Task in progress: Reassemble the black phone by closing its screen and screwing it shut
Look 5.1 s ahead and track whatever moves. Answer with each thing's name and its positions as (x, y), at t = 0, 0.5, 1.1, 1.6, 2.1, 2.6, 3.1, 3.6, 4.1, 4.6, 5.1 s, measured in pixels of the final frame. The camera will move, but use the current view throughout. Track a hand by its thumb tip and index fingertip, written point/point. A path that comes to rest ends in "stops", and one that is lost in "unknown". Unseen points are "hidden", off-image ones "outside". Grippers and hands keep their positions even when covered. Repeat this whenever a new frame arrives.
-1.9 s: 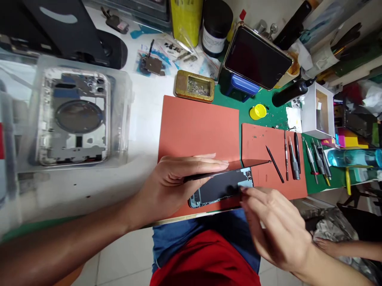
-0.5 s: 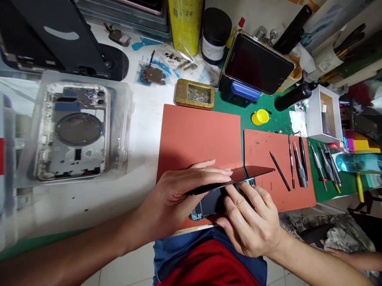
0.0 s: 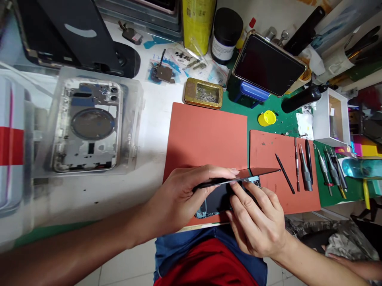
left hand: (220, 183)/(238, 181) (219, 181)/(243, 175) (220, 181)/(243, 176) (218, 183)/(244, 179) (217, 183)/(239, 177) (219, 184)/(242, 178) (219, 183)/(245, 181) (219, 182)/(246, 181) (215, 183)/(245, 176) (213, 183)/(241, 173) (214, 183)/(242, 173)
right hand: (232, 212)/(229, 199) (241, 206)/(233, 197) (241, 208)/(232, 199) (237, 212)/(229, 198) (237, 213)/(229, 198) (234, 213)/(229, 199) (239, 212)/(229, 197) (250, 208)/(234, 197) (239, 222)/(224, 203) (232, 218)/(220, 202) (238, 214)/(224, 198)

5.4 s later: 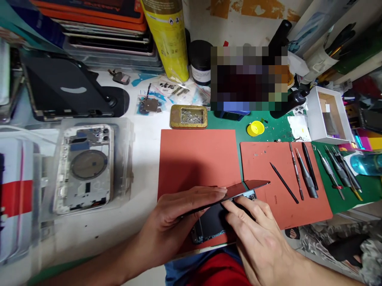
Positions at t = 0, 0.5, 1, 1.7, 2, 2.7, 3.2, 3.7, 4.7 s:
right hand: (241, 235)/(224, 218) (243, 233)/(226, 219) (245, 232)/(225, 221) (246, 232)/(225, 221) (235, 239)/(219, 222) (226, 246)/(215, 220) (241, 234)/(223, 215) (231, 239)/(216, 213) (246, 228)/(227, 207)

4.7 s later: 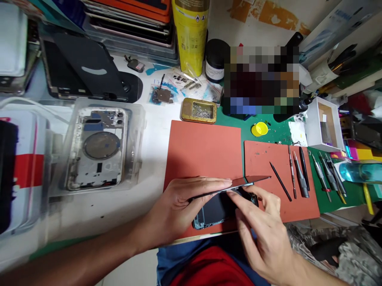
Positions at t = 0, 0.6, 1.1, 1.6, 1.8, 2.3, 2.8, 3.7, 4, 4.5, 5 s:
opened black phone: (229, 187) (227, 187) (229, 187) (228, 187) (229, 187) (228, 188) (228, 188) (223, 187) (219, 185) (226, 186) (230, 187)
left hand: (215, 191)/(238, 184) (217, 191)/(234, 185) (216, 191)/(234, 184) (216, 190)/(235, 185) (217, 191)/(235, 186) (217, 191)/(235, 186) (217, 191)/(235, 186) (216, 192)/(227, 185) (209, 191)/(219, 184) (212, 191)/(228, 186) (215, 193)/(234, 185)
right hand: (246, 217)/(231, 197) (227, 188)/(231, 196) (227, 189)/(231, 197) (227, 188)/(230, 196) (226, 188)/(230, 197) (225, 189)/(229, 197) (227, 190)/(230, 198) (284, 157)/(279, 156) (268, 150)/(264, 155) (271, 151)/(267, 155) (267, 192)/(262, 195)

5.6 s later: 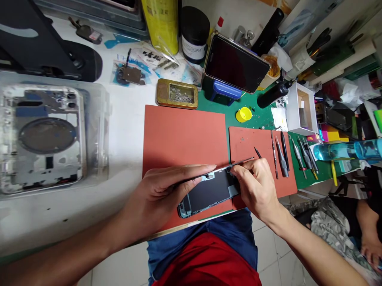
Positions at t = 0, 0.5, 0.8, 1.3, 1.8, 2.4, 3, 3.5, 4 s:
opened black phone: (214, 171) (214, 170) (213, 170) (213, 170) (213, 170) (213, 171) (211, 170) (206, 169) (202, 169)
grey precision screwdriver: (281, 159) (281, 159) (281, 159) (281, 159) (281, 159) (281, 159) (281, 159) (281, 159) (290, 158)
left hand: (199, 180)/(218, 169) (199, 179)/(215, 168) (200, 179)/(216, 168) (199, 180)/(215, 167) (199, 179)/(216, 166) (198, 178)/(214, 166) (198, 179)/(208, 169) unknown
right hand: (243, 171)/(231, 170) (241, 171)/(229, 170) (242, 172)/(229, 169) (241, 172)/(227, 169) (239, 180)/(227, 170) (237, 199)/(227, 192) (245, 199)/(234, 192) (298, 175)/(291, 174) (294, 165)/(288, 167)

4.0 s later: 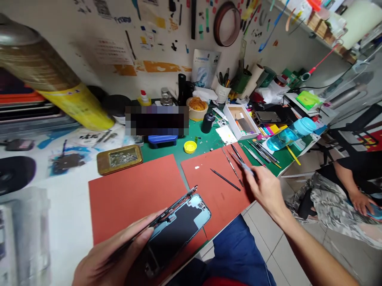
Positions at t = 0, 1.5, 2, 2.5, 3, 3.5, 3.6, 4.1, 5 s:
grey precision screwdriver: (242, 165) (225, 158) (232, 179) (176, 233) (177, 231) (178, 231) (178, 231) (176, 233) (216, 204)
left hand: (150, 228)/(159, 216) (152, 232)/(158, 219) (154, 228)/(168, 215) stops
right hand: (246, 171)/(247, 172) (222, 153)/(233, 149) (225, 175)/(240, 159) (163, 236)/(187, 205) (165, 235)/(186, 205) (165, 235)/(187, 205) (166, 234)/(187, 205) (165, 235)/(185, 207) (210, 208)/(214, 197)

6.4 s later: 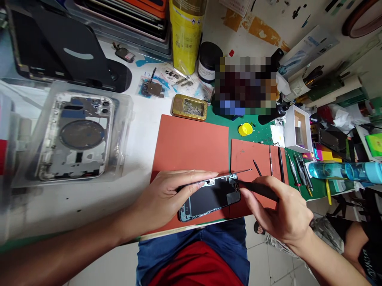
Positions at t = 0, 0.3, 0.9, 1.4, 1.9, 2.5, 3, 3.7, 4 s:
grey precision screwdriver: (260, 189) (259, 188) (260, 187) (260, 188) (261, 190) (288, 175) (279, 169) stops
small silver metal bracket: hidden hidden hidden hidden hidden (247, 150) (247, 150) (252, 157) (259, 191)
left hand: (203, 181)/(217, 176) (203, 181)/(218, 175) (203, 181)/(218, 175) (204, 181)/(218, 175) (204, 180)/(217, 177) (201, 183)/(205, 175) (204, 182)/(209, 176) (203, 182)/(215, 178) (202, 181)/(217, 177)
right hand: (248, 188)/(250, 185) (251, 186)/(251, 184) (251, 185)/(248, 186) (250, 183)/(247, 186) (250, 186)/(249, 189) (289, 183)/(288, 186) (257, 161)/(252, 161) (253, 157)/(250, 162) (257, 190)/(256, 189)

